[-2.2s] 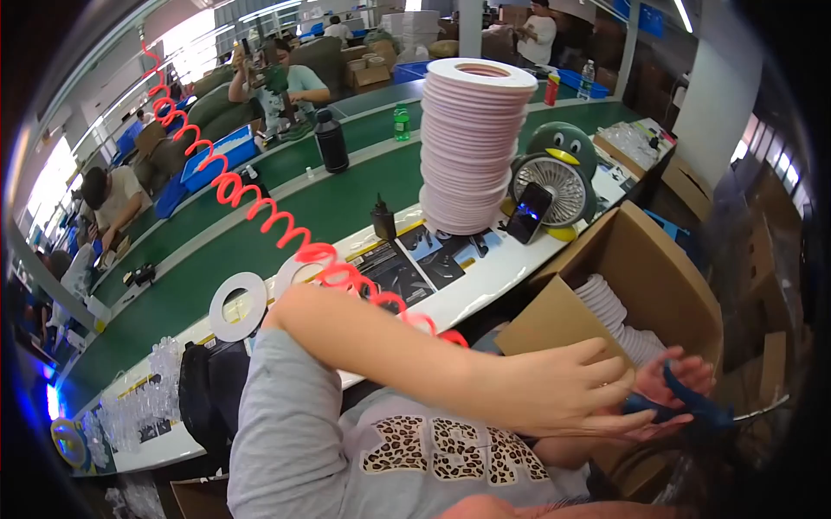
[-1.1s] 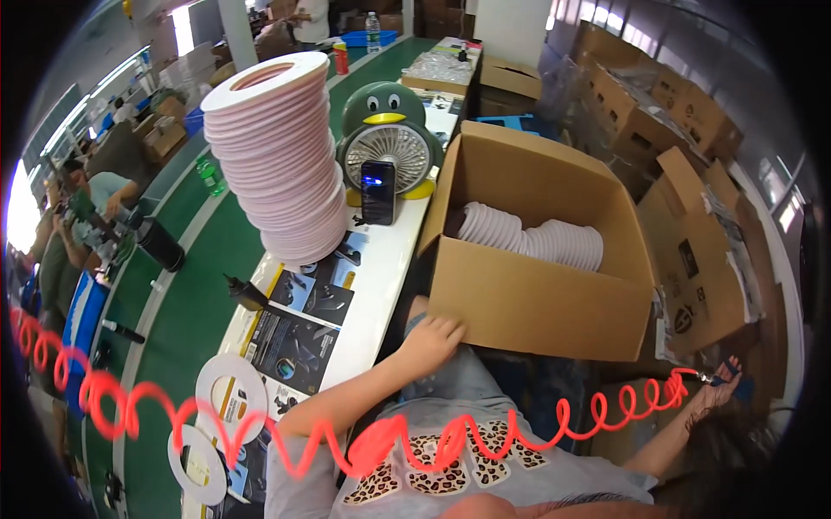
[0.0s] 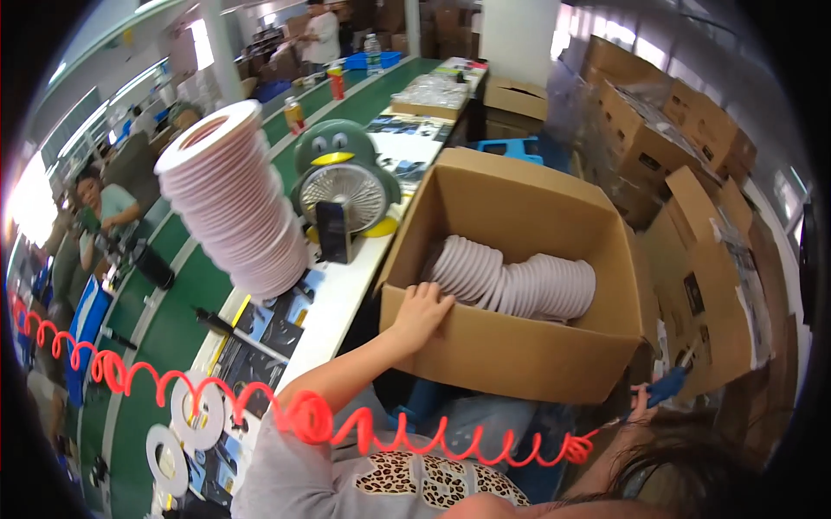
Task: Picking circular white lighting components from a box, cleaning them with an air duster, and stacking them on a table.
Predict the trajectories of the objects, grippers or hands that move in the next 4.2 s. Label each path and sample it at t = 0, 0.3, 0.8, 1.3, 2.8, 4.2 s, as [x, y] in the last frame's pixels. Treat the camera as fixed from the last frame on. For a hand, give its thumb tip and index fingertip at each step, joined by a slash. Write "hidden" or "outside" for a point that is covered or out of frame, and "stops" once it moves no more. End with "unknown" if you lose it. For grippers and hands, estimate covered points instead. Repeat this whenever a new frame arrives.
blue air duster gun with red coiled hose: [666, 385] [628, 423] [609, 443] [632, 468] [501, 292] [483, 293]
white plastic ring: hidden hidden hidden [437, 257] [490, 239] [486, 195]
left hand: [438, 330]/[448, 298] [436, 328]/[448, 302] [473, 242]/[467, 243] [476, 232]/[466, 232] [456, 212]/[476, 225] [447, 189]/[466, 190]
right hand: [641, 387]/[652, 374] [612, 428]/[614, 412] [591, 440]/[606, 432] [619, 455]/[630, 455] [507, 307]/[514, 283] [487, 313]/[496, 286]

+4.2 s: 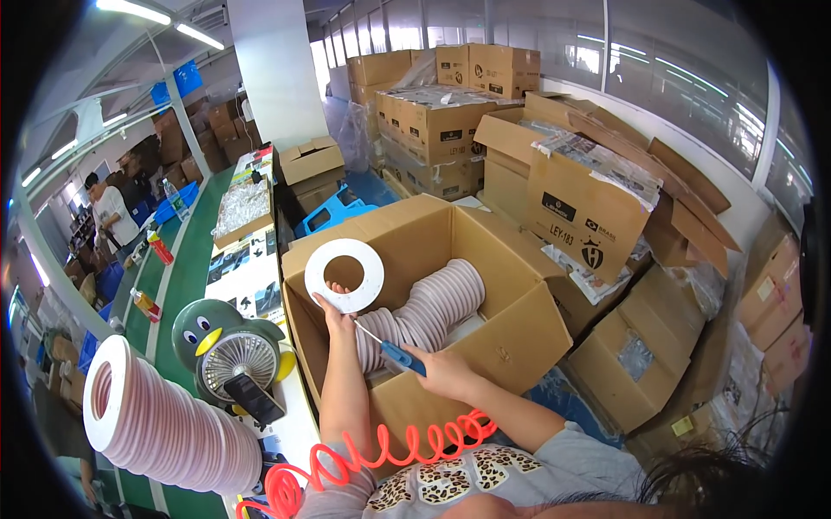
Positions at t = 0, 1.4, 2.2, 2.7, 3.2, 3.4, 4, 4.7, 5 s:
blue air duster gun with red coiled hose: [403, 358] [407, 347] [472, 326] [505, 318] [493, 317] [493, 318] [524, 313] [597, 321] [573, 311]
white plastic ring: [344, 275] [358, 283] [379, 289] [180, 250] [90, 368] [89, 384] [105, 387] stops
left hand: [311, 293]/[326, 282] [325, 281]/[338, 280] [385, 278]/[388, 283] [112, 265]/[133, 246] [47, 395]/[59, 387] unknown
right hand: [418, 369]/[407, 345] [423, 363]/[413, 335] [468, 347]/[472, 334] [495, 336]/[499, 337] [485, 336]/[490, 333] [484, 337]/[489, 333] [511, 328]/[518, 324] [583, 332]/[591, 329] [557, 323]/[564, 320]

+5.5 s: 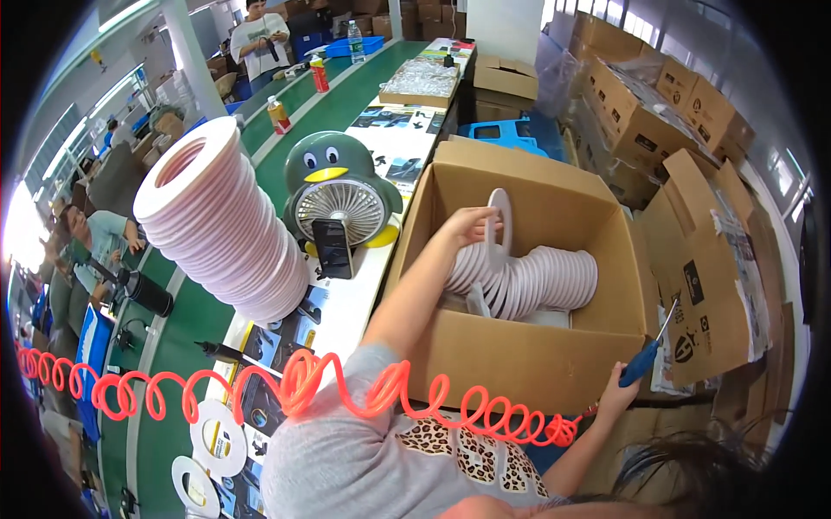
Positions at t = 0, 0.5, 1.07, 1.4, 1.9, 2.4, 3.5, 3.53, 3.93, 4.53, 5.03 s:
blue air duster gun with red coiled hose: [639, 363] [562, 343] [535, 337] [531, 330] [514, 326] [506, 294] [537, 259] [538, 260] [497, 285] [487, 306] [498, 314]
white plastic ring: [499, 230] [563, 240] [541, 228] [529, 220] [524, 216] [526, 217] [515, 214] [517, 214] [514, 217] [506, 226] [505, 227]
left hand: [493, 209]/[497, 212] [528, 208]/[549, 214] [503, 202]/[523, 204] [496, 198]/[514, 199] [486, 197]/[514, 198] [483, 195]/[511, 196] [477, 194]/[501, 193] [477, 195]/[501, 194] [471, 197]/[496, 196] [480, 198]/[500, 206] [482, 198]/[497, 201]
right hand: [621, 364]/[625, 367] [546, 351]/[562, 335] [523, 349]/[538, 333] [513, 344]/[528, 326] [511, 344]/[524, 317] [511, 320]/[523, 291] [538, 284]/[543, 270] [540, 285]/[544, 270] [508, 312]/[517, 283] [499, 330]/[508, 302] [504, 341]/[516, 311]

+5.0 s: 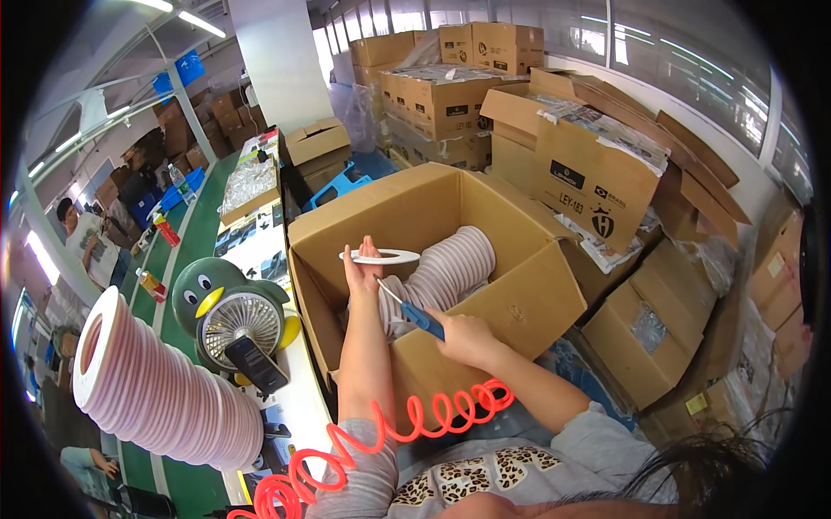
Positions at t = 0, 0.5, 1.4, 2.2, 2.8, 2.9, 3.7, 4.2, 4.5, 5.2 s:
blue air duster gun with red coiled hose: [421, 320] [440, 312] [497, 317] [501, 316] [524, 291] [544, 285] [571, 290] [574, 314] [574, 296] [469, 304]
white plastic ring: [380, 256] [381, 248] [58, 246] [85, 336] stops
white plastic ring: hidden hidden hidden hidden hidden hidden hidden [341, 329] [359, 323] [395, 225]
right hand: [443, 336]/[434, 306] [448, 331]/[443, 304] [490, 337]/[496, 336] [495, 336]/[499, 333] [512, 312]/[514, 305] [523, 302]/[528, 285] [555, 296]/[568, 274] [567, 328]/[572, 318] [559, 308]/[564, 290] [475, 319]/[475, 296]

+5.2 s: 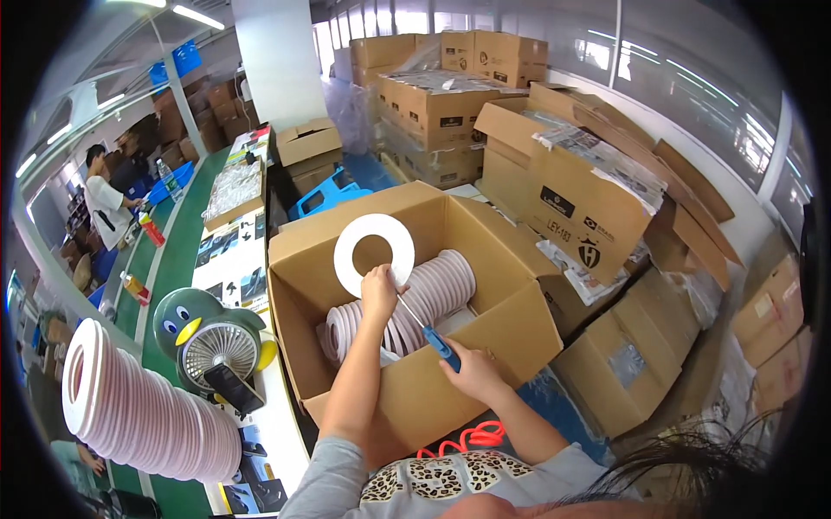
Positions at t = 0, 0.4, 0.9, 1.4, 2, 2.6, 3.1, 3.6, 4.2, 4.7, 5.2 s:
blue air duster gun with red coiled hose: [440, 346] [439, 326] [425, 286] [436, 322] [427, 341] [448, 297] [491, 312] [473, 316] [479, 325] [514, 337] [486, 341]
white plastic ring: [374, 256] [364, 265] [381, 263] [358, 258] [349, 264] [385, 253] [354, 205] [55, 334] [78, 368] stops
left hand: [404, 286]/[388, 267] [394, 296]/[382, 279] [405, 301]/[396, 283] [389, 290]/[375, 271] [383, 292]/[367, 273] [405, 295]/[398, 273] [388, 257]/[373, 228] [87, 342]/[68, 349] [323, 290]/[310, 274] [355, 340]/[351, 342] [346, 344]/[345, 349]
right hand: [445, 362]/[448, 338] [443, 348]/[443, 326] [433, 307]/[434, 287] [442, 344]/[441, 324] [442, 354]/[437, 334] [450, 321]/[454, 301] [478, 334]/[486, 329] [468, 336]/[476, 332] [473, 344]/[481, 340] [504, 352]/[512, 350] [480, 357]/[488, 349]

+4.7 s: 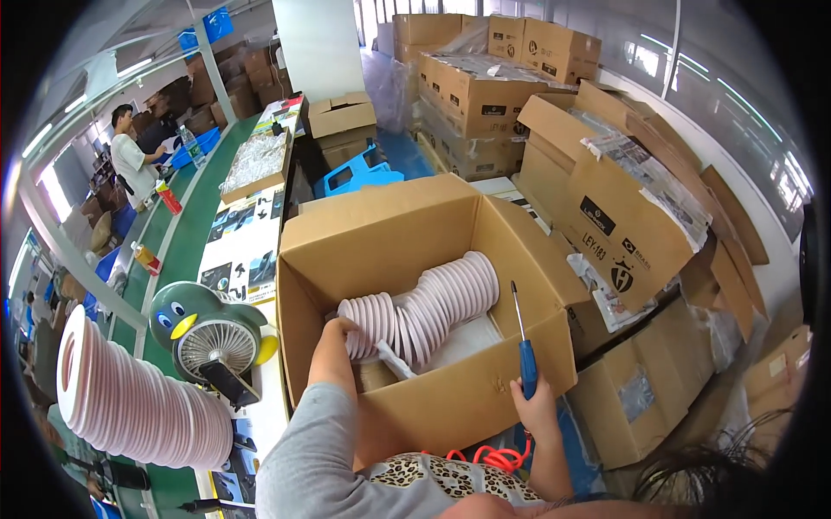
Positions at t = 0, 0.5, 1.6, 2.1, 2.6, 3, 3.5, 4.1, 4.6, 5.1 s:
blue air duster gun with red coiled hose: [527, 367] [496, 369] [402, 359] [377, 314] [382, 344] [390, 341] [389, 331] [395, 324] [372, 342] [421, 335]
white plastic ring: [343, 328] [340, 328] [375, 257] [374, 259] [362, 248] [354, 249] [352, 247] [351, 248] [362, 256] [375, 259]
left hand: [362, 332]/[358, 332] [352, 333]/[351, 338] [325, 263]/[349, 253] [323, 270]/[350, 258] [318, 271]/[340, 255] [312, 273]/[332, 255] [311, 274]/[331, 254] [310, 275]/[330, 255] [321, 267]/[340, 255] [338, 254]/[357, 244]
right hand: [513, 383]/[522, 380] [487, 386]/[497, 378] [411, 376]/[411, 355] [392, 336]/[390, 319] [397, 361]/[396, 347] [406, 359]/[406, 349] [405, 352]/[401, 335] [412, 344]/[413, 330] [392, 359]/[386, 339] [424, 361]/[432, 349]

